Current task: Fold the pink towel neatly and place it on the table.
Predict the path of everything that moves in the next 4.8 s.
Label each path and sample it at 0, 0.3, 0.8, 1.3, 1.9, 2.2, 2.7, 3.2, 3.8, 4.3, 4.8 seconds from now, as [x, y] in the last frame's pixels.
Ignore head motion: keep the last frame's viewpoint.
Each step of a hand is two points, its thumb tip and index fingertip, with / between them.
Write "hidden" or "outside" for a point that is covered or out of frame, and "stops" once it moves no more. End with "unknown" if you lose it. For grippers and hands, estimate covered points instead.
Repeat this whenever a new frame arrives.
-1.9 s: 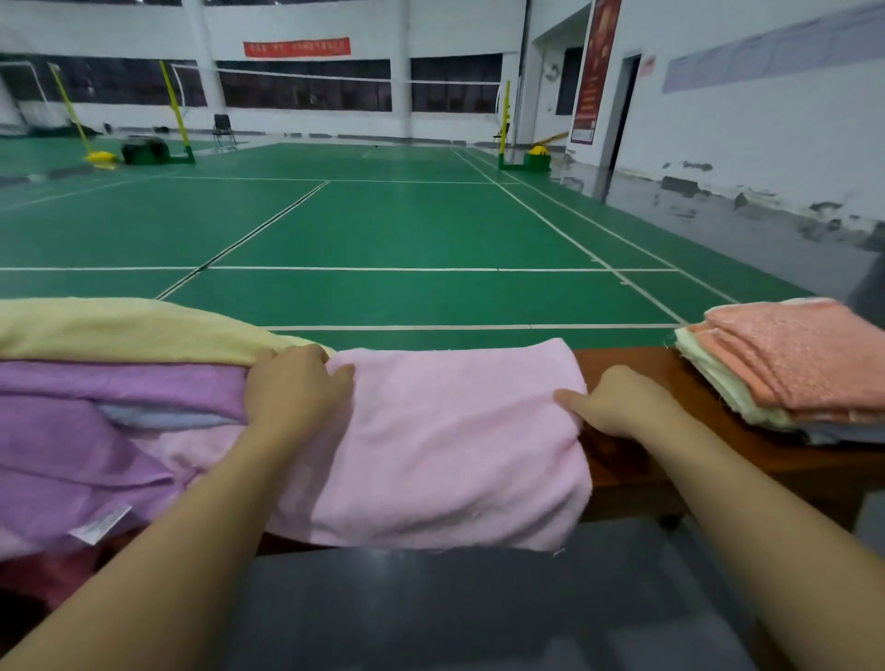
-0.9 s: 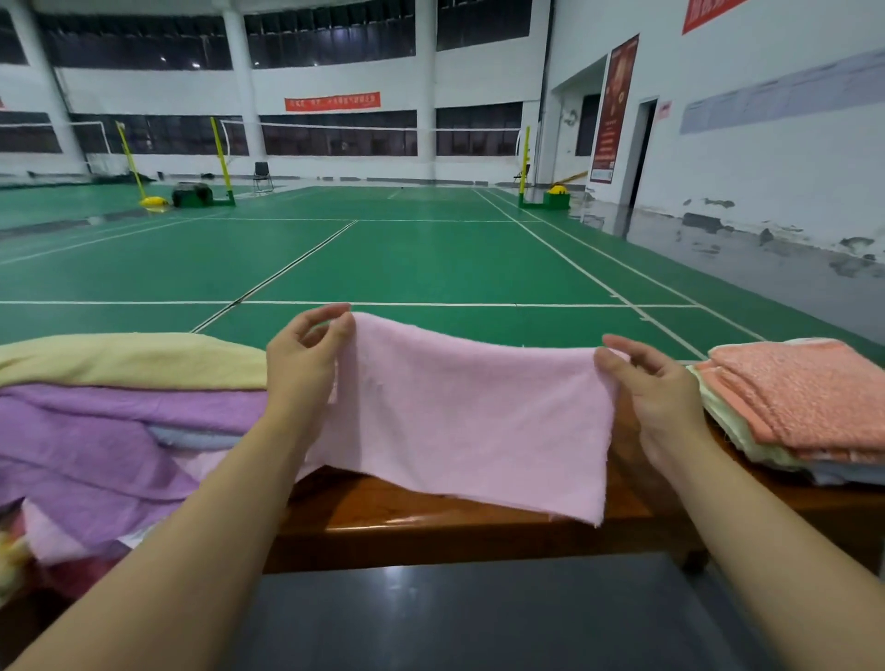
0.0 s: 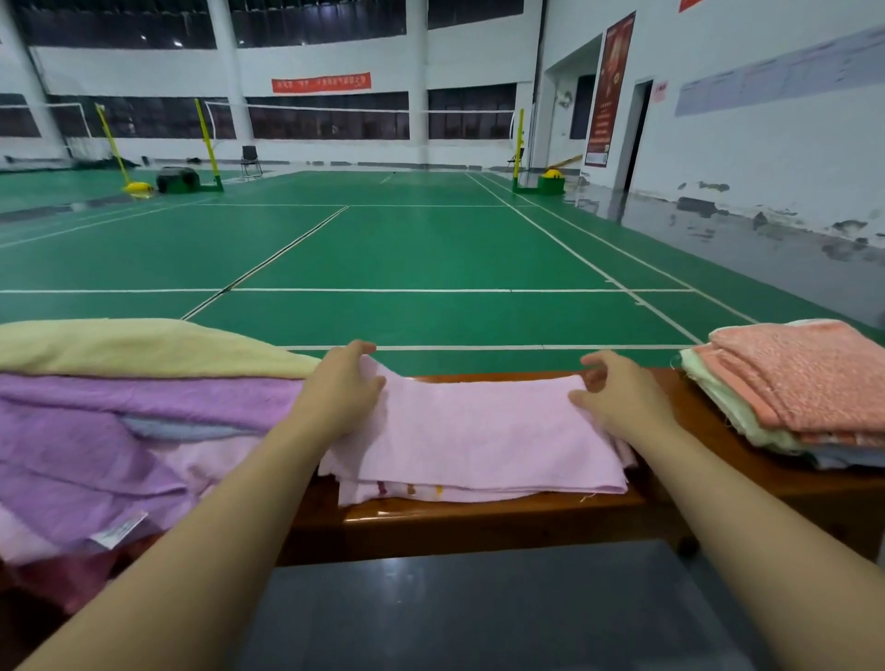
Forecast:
pink towel: [477, 436] [475, 440] [502, 451] [502, 460] [496, 459] [497, 458] [505, 456] [501, 441] [506, 360] [484, 443] [498, 450]
left hand: [378, 378]/[368, 350] [485, 411]/[464, 400] [490, 409]/[454, 401] [500, 410]/[500, 378] [456, 420]/[408, 429] [444, 404]/[422, 422] [468, 422]/[422, 417] [468, 371]/[417, 355] [448, 296]/[405, 244] [445, 373]/[433, 330] [513, 432]/[491, 438]
right hand: [570, 391]/[585, 364] [488, 396]/[480, 390] [511, 428]/[522, 402] [541, 396]/[549, 431] [532, 407]/[551, 413] [543, 396]/[551, 388] [548, 399]/[546, 398] [548, 392]/[548, 389] [560, 332]/[587, 291] [514, 411]/[536, 364] [515, 432]/[536, 453]

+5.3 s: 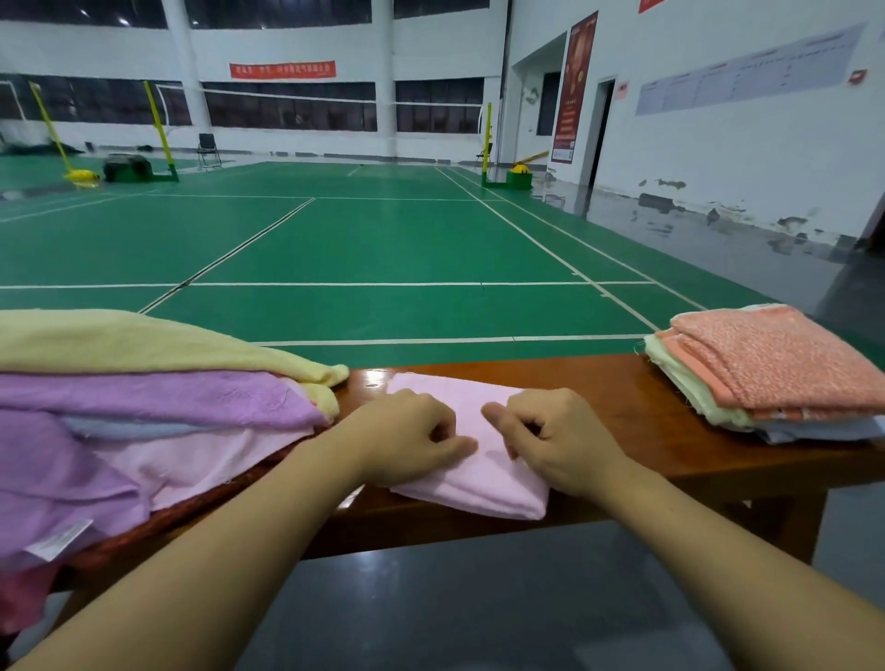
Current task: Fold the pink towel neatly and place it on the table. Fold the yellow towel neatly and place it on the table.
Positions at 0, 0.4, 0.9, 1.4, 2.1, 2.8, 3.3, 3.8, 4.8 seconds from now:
pink towel: [470, 445] [459, 440] [484, 415] [491, 414] [698, 318] [793, 343] [804, 334] stops
yellow towel: [118, 343] [118, 343] [118, 343] [118, 343] [118, 343] [118, 343] [118, 343] [118, 343] [276, 456]
left hand: [470, 427]/[428, 444] [464, 429]/[435, 396] [465, 397]/[451, 355] [461, 393]/[415, 400] [629, 317]/[625, 269] [769, 336]/[725, 314] [607, 311]/[574, 281] [236, 308]/[206, 283] [495, 395]/[461, 406]
right hand: [491, 400]/[516, 445] [478, 433]/[462, 409] [501, 421]/[504, 396] [525, 404]/[527, 383] [690, 293]/[700, 278] [794, 335]/[788, 338] [644, 301]/[638, 279] [301, 324]/[308, 299] [575, 372]/[590, 368]

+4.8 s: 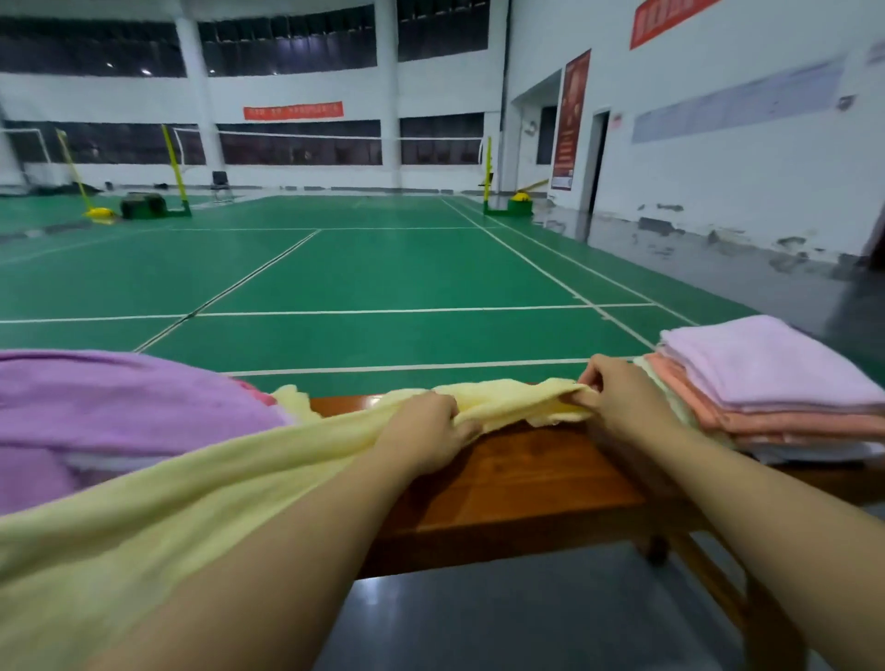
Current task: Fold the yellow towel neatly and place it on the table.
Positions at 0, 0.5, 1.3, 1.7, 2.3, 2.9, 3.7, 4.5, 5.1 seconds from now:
yellow towel: [263, 484] [404, 505] [389, 487] [413, 445] [423, 416] [416, 356] [434, 286] [436, 258] [469, 296]
left hand: [483, 420]/[450, 431] [480, 420]/[473, 423] [418, 432]/[397, 455] [410, 375]/[400, 391] [389, 356]/[403, 388] [352, 207]/[304, 252] [337, 108]/[261, 169] outside/[127, 76] [349, 98]/[264, 156]
right hand: [564, 396]/[579, 392] [497, 400]/[497, 394] [465, 408]/[482, 399] [469, 336]/[495, 337] [522, 260]/[549, 271] [599, 223]/[620, 247] [639, 155]/[671, 203] [857, 9]/outside [644, 125]/[701, 158]

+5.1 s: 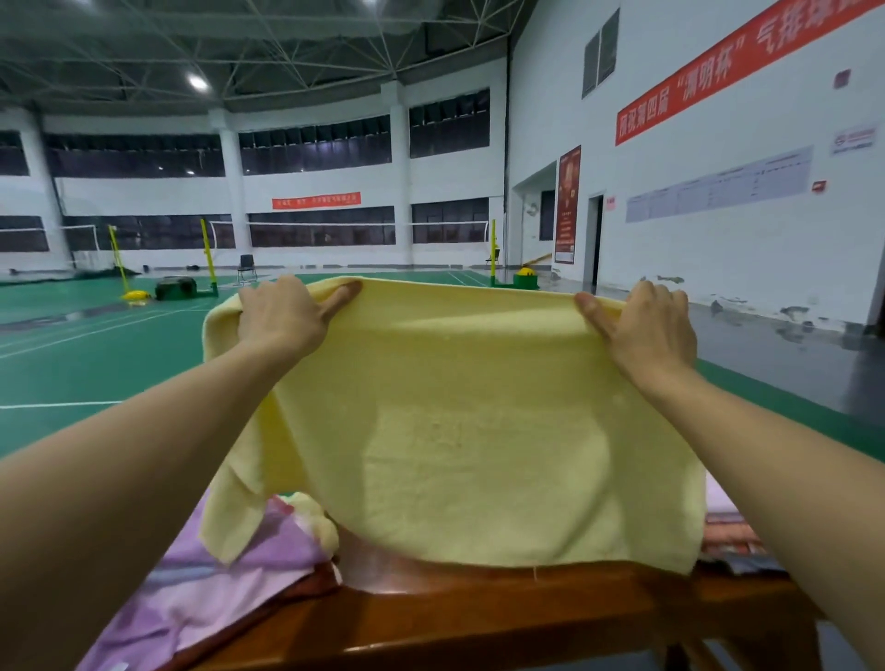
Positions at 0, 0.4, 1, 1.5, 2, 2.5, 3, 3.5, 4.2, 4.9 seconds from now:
yellow towel: [456, 422] [433, 363] [450, 553] [446, 574] [409, 575] [442, 575] [437, 563] [387, 566] [362, 567] [379, 564]
left hand: [362, 284]/[298, 319] [348, 304]/[293, 335] [334, 622]/[277, 592] [371, 628]/[303, 574] [627, 525]/[625, 541] [641, 513]/[631, 528] [606, 496]/[604, 503] [589, 487]/[574, 508] [545, 523]/[519, 559] [572, 489]/[599, 528]
right hand: [583, 293]/[635, 309] [589, 322]/[637, 347] [612, 583]/[659, 628] [634, 544]/[664, 554] [600, 437]/[607, 443] [574, 464]/[603, 468] [580, 431]/[599, 458] [557, 461]/[561, 470] [596, 524]/[609, 527] [579, 408]/[564, 419]

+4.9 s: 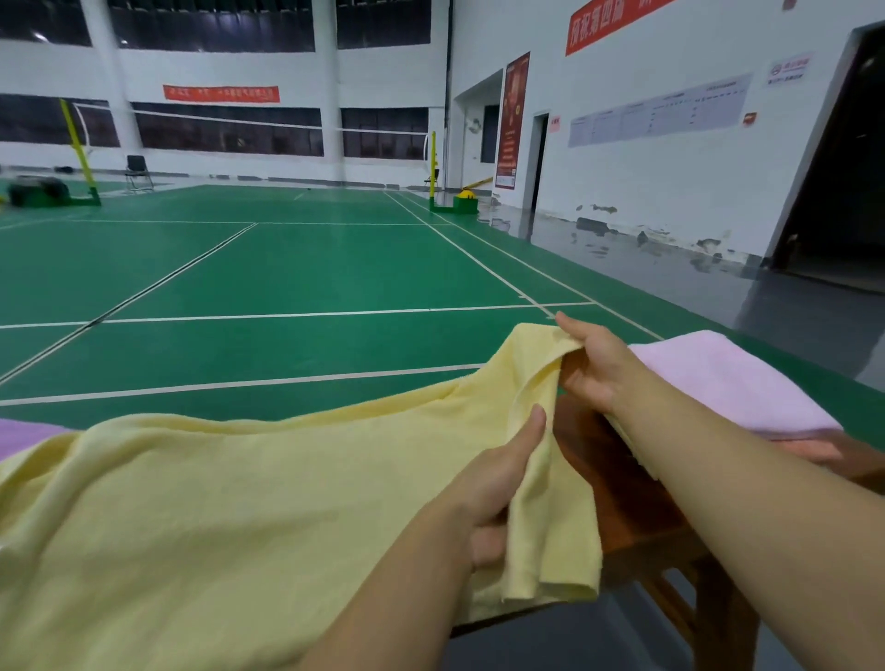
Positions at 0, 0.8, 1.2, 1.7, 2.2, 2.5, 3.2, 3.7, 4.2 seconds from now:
yellow towel: [290, 526] [358, 515] [426, 515] [334, 537] [304, 544] [325, 529] [337, 520] [346, 523] [356, 491]
left hand: [553, 415]/[578, 459] [553, 391]/[584, 443] [355, 403]/[388, 461] [204, 441]/[223, 478] [136, 528]/[59, 551] [156, 443]/[81, 484] [137, 414]/[131, 460] [202, 476]/[179, 468] [191, 440]/[161, 418]
right hand: [551, 317]/[531, 331] [582, 283]/[563, 315] [420, 290]/[403, 333] [249, 324]/[244, 371] [256, 329]/[254, 359] [397, 418]/[430, 438] [454, 402]/[466, 407] [463, 411]/[471, 411] [485, 409]/[480, 387]

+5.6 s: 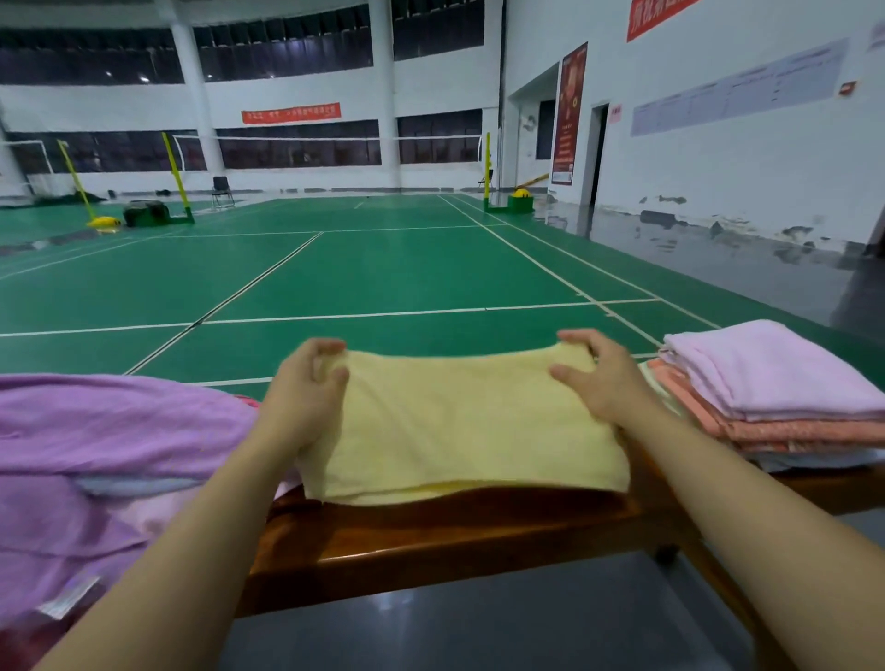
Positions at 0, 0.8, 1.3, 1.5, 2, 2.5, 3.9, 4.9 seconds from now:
yellow towel: [463, 422] [463, 458] [475, 491] [487, 496] [478, 494] [481, 484] [469, 472] [457, 466]
left hand: [342, 371]/[344, 351] [463, 428]/[424, 419] [488, 411]/[456, 392] [502, 420]/[491, 395] [435, 428]/[382, 435] [427, 395]/[409, 407] [420, 380]/[356, 353] [418, 393]/[408, 380]
right hand: [550, 371]/[557, 337] [496, 414]/[492, 403] [493, 449]/[525, 463] [517, 426]/[536, 429] [501, 427]/[520, 423] [514, 402]/[515, 399] [504, 383]/[508, 379] [470, 413]/[500, 365]

